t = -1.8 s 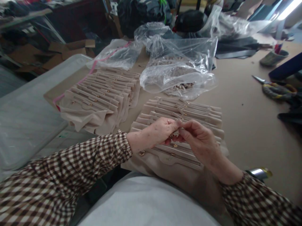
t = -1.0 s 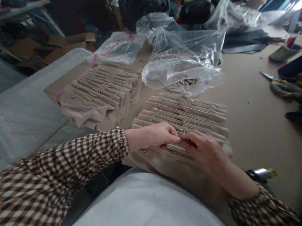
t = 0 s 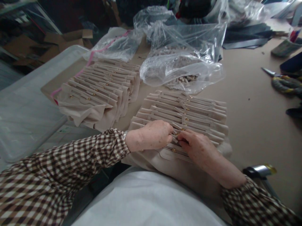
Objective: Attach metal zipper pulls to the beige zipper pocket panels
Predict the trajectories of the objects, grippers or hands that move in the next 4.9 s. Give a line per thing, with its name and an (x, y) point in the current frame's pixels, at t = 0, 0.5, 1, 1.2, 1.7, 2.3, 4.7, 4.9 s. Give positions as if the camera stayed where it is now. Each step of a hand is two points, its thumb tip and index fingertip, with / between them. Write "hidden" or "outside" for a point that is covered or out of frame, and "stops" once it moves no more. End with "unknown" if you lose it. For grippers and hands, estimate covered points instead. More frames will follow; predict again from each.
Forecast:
gold zipper pull with beige tab: (175, 136) (175, 137) hidden hidden hidden hidden (170, 143) (170, 143)
gold zipper pull with beige tab: hidden hidden (179, 132) (182, 140) (175, 148) (173, 148) (166, 153) (166, 153)
left hand: (170, 136)/(167, 140) (170, 134)/(173, 130) (183, 144)/(190, 131) (190, 139)/(174, 147) (170, 146)/(167, 151) (167, 146)/(165, 150) (191, 109)/(186, 97) (188, 114)/(185, 100)
right hand: (182, 139)/(179, 143) (182, 137)/(179, 140) (183, 133)/(184, 134) (185, 143)/(186, 148) (181, 149)/(176, 152) (179, 151)/(176, 153) unknown

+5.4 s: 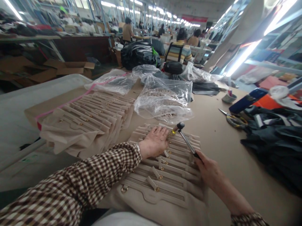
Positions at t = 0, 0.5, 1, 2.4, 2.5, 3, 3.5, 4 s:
small mallet with yellow and black tips: (187, 141) (188, 139) (200, 145) (193, 173) (193, 171) (201, 166) (185, 178) (181, 184)
left hand: (167, 141)/(168, 132) (166, 141)/(168, 131) (165, 140)/(168, 131) (163, 168)/(167, 153) (160, 167)/(165, 153) (159, 166)/(164, 152) stops
right hand: (197, 157)/(191, 152) (197, 158)/(193, 151) (200, 168)/(197, 160) (209, 201)/(202, 189) (208, 199)/(201, 187) (207, 199)/(202, 186) (202, 209)/(198, 197) (197, 223)/(191, 209)

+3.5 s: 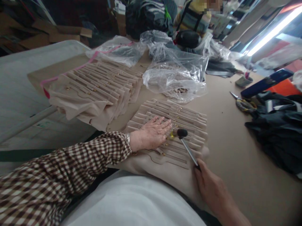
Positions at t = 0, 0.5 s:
small mallet with yellow and black tips: (187, 149) (183, 154)
right hand: (202, 170)/(198, 162) (196, 178)/(191, 170)

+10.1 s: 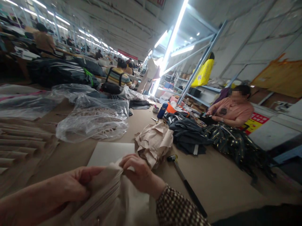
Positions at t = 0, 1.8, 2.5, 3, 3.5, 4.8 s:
beige zipper pocket panel: (106, 198) (105, 204) stops
beige zipper pocket panel: hidden (163, 146) (148, 159) outside (102, 215) (105, 208)
left hand: (91, 194)/(116, 177) (112, 175)/(115, 162) (123, 168)/(132, 158) (89, 174)/(83, 183) (103, 175)/(107, 173) (107, 186)/(117, 179)
right hand: (125, 170)/(126, 173) (168, 141)/(166, 141) unknown

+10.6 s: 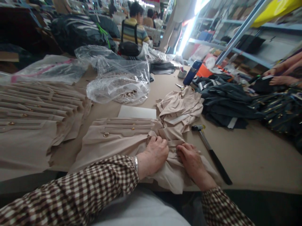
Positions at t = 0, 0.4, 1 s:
beige zipper pocket panel: (172, 164) (192, 160) (130, 190)
left hand: (164, 151)/(163, 151) (181, 145)/(182, 142) (111, 179)/(103, 187)
right hand: (178, 150)/(176, 149) (219, 150)/(212, 156) (166, 171)/(176, 169)

